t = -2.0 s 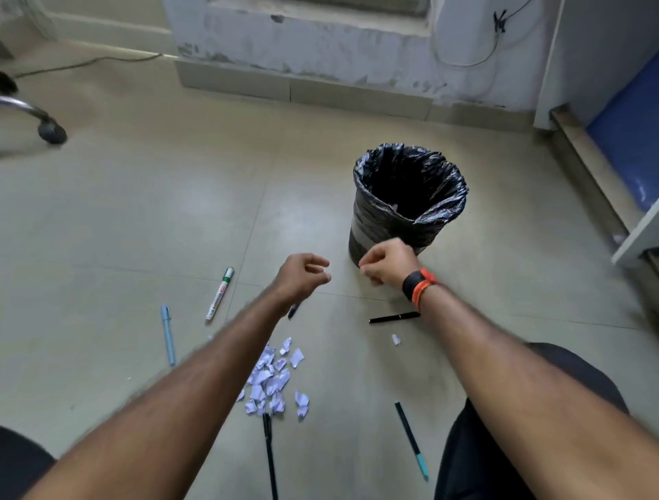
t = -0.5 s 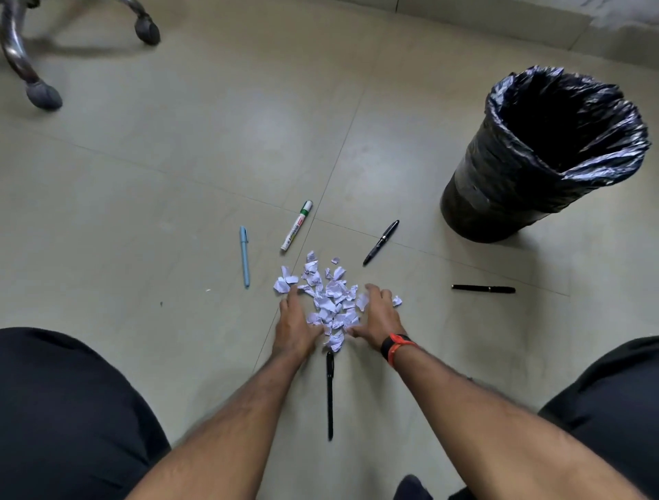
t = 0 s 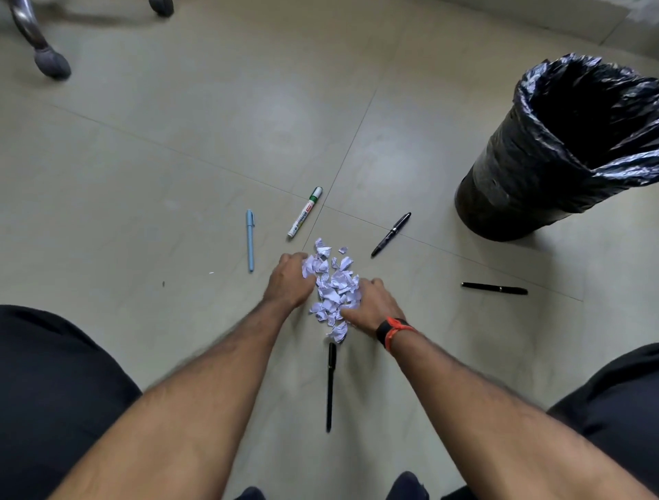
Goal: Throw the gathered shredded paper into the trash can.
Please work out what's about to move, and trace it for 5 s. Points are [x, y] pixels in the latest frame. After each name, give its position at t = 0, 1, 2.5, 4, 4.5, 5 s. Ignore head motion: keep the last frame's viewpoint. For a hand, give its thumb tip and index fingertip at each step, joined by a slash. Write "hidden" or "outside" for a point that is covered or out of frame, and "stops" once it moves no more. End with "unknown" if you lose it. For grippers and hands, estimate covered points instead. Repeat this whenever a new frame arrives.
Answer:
shredded white paper scraps: [333, 291] [336, 304] [332, 292] [570, 131] [325, 278] [325, 278]
left hand: [311, 275]/[306, 256] [306, 292]/[309, 272] [323, 300]/[324, 284] [627, 64]/[583, 62] [575, 85]/[598, 59] [420, 166]/[440, 156]
right hand: [344, 309]/[357, 288] [357, 274]/[339, 262] [339, 297]/[339, 286] [633, 130]/outside [606, 122]/[616, 114] [467, 208]/[462, 209]

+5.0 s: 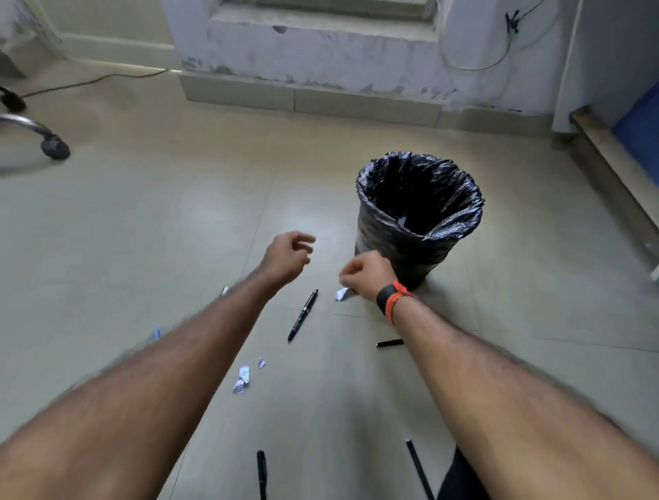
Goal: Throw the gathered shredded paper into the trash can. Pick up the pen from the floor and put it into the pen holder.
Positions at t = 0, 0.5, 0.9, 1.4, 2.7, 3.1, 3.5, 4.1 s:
shredded white paper scraps: [242, 379] [242, 379] [242, 379] [247, 377] hidden [408, 227] stops
left hand: [298, 255]/[314, 242] [233, 353]/[246, 342] [237, 398]/[227, 364] [244, 386]/[247, 363] [361, 192]/[356, 192] [374, 186]/[384, 172] [323, 194]/[331, 188] unknown
right hand: [346, 281]/[343, 283] [340, 306]/[334, 302] [276, 381]/[269, 380] [265, 371]/[256, 365] [415, 183]/[418, 185] [459, 195]/[459, 192] [362, 228]/[364, 231] unknown

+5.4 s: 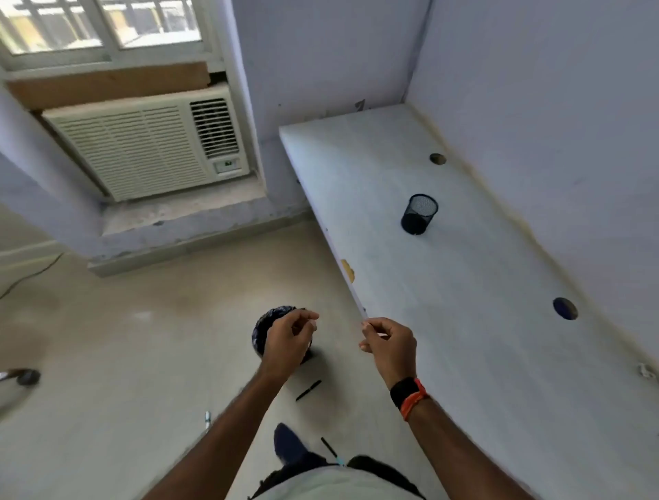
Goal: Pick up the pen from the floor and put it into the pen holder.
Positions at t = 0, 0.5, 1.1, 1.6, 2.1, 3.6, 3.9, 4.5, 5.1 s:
black mesh pen holder: [419, 214] [419, 214] [417, 211] [339, 280] [286, 400] [273, 439] stops
slim black pen: [260, 497] [260, 497] [260, 497] [260, 497] [260, 497] [260, 497] [260, 497] outside [283, 487]
left hand: [310, 324]/[317, 320] [359, 235]/[364, 234] [339, 242]/[342, 240] [285, 300]/[290, 295] [245, 417]/[250, 409] [249, 452]/[250, 445] [250, 455]/[250, 448] [263, 481]/[255, 478] [285, 469]/[284, 464]
right hand: [366, 327]/[363, 325] [398, 236]/[422, 234] [406, 210]/[433, 209] [329, 283]/[358, 261] [275, 421]/[297, 371] [266, 451]/[280, 425] [265, 454]/[276, 426] [302, 458]/[307, 447] [331, 457]/[333, 449]

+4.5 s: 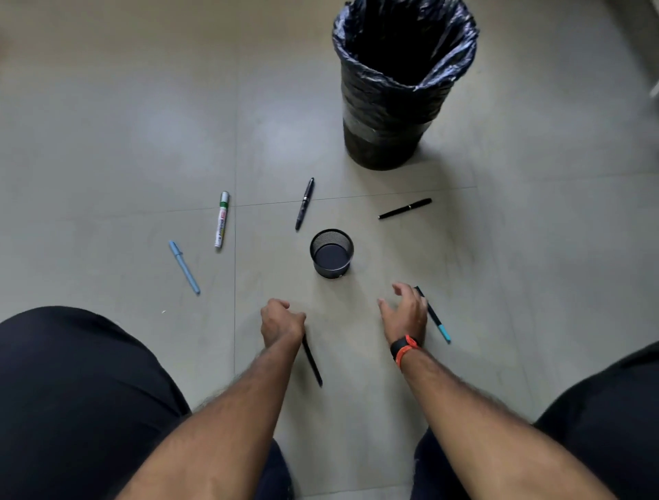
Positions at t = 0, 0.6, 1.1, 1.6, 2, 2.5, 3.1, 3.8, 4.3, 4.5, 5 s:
slim black pen: [311, 358] [344, 328] [331, 247] [320, 253] [323, 250] [323, 250] [323, 250] [323, 250] hidden hidden hidden
black and teal pen: [433, 315] [430, 304] [391, 218] [347, 243] [343, 244] [328, 243] stops
black pen with silver markings: [305, 203] [305, 203] [305, 203] [305, 203] [305, 203] [305, 203] [305, 197] [289, 202] [314, 244] [315, 249] hidden
black capped pen: [406, 208] [406, 208] [406, 208] [406, 208] [406, 208] [406, 208] [403, 221] [370, 200] [341, 231] [336, 243] hidden
left hand: [300, 314]/[288, 307] [350, 303]/[349, 294] [332, 228]/[321, 219] [320, 237]/[316, 233] [317, 231]/[309, 222] [298, 197]/[294, 195] [311, 206]/[301, 203] [291, 201]/[282, 192] [320, 241]/[310, 241] [316, 246]/[310, 245] [244, 244]/[244, 240]
right hand: [379, 302]/[391, 289] [431, 319]/[434, 310] [388, 221]/[391, 224] [343, 251]/[345, 248] [349, 231]/[352, 229] [380, 218]/[399, 199] [394, 234]/[407, 224] [365, 199]/[369, 187] [336, 235]/[340, 229] [334, 247]/[336, 242] [296, 217]/[294, 215]

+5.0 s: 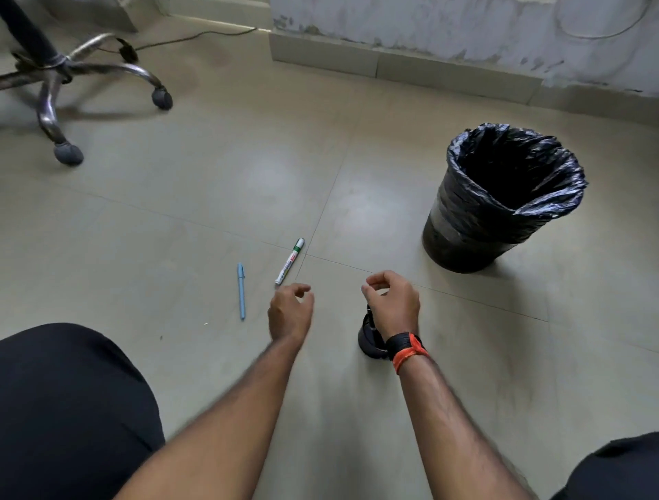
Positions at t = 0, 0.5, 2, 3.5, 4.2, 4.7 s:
black mesh pen holder: [372, 338] [372, 338] [372, 338] [379, 334] [583, 180] hidden
light blue pen: [242, 292] [240, 290] [375, 306] stops
white marker with green cap: [289, 262] [289, 262] [412, 286] [395, 319] stops
left hand: [309, 291]/[309, 288] [247, 280]/[234, 280] [380, 299]/[372, 298] [328, 299]/[338, 320] outside/[323, 169] unknown
right hand: [367, 286]/[366, 284] [298, 298]/[296, 301] [406, 284]/[422, 253] [364, 345]/[399, 322] unknown

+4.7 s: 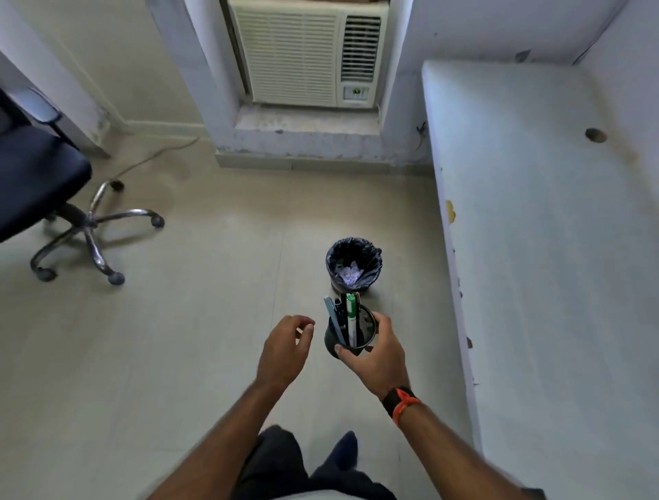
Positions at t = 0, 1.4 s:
black mesh pen holder: [350, 330] [542, 160]
left hand: [309, 326]/[312, 323] [458, 164]/[453, 170]
right hand: [335, 348]/[363, 313] [520, 168]/[547, 174]

